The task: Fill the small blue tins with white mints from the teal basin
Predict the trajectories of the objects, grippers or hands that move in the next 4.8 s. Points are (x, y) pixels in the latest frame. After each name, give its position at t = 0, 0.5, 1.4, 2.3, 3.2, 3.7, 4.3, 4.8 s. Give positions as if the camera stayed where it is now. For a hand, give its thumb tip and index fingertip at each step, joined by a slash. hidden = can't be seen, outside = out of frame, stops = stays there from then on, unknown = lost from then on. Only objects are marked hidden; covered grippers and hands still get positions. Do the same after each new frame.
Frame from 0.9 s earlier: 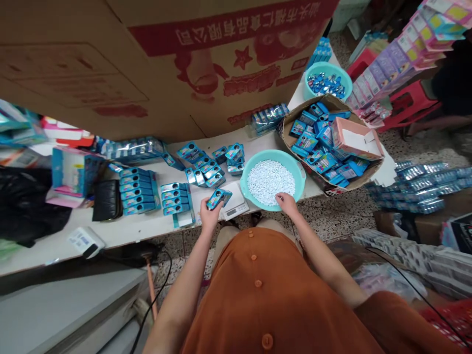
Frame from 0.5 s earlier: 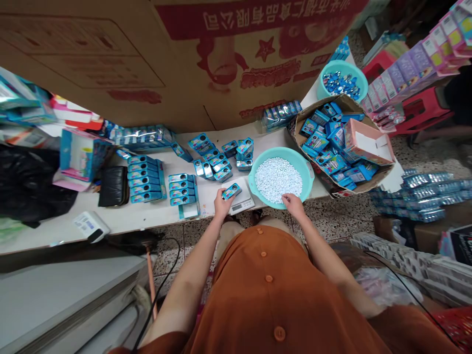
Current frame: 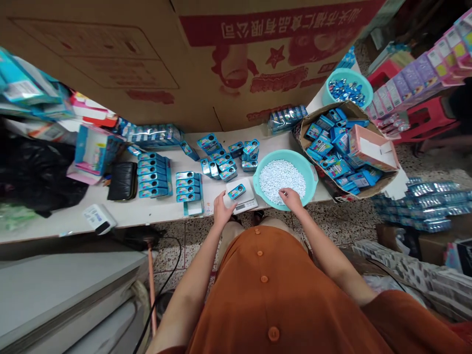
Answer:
small blue tin: (236, 193) (229, 202) (207, 218) (203, 215) (202, 216) (204, 214) (207, 212) (220, 205)
left hand: (236, 203)/(226, 191) (231, 207)/(227, 199) (208, 223)/(204, 214) (203, 222)/(198, 212) (203, 220)/(197, 210) unknown
right hand: (280, 193)/(278, 193) (256, 218)/(251, 209) (246, 218)/(248, 204) (245, 217)/(247, 204) unknown

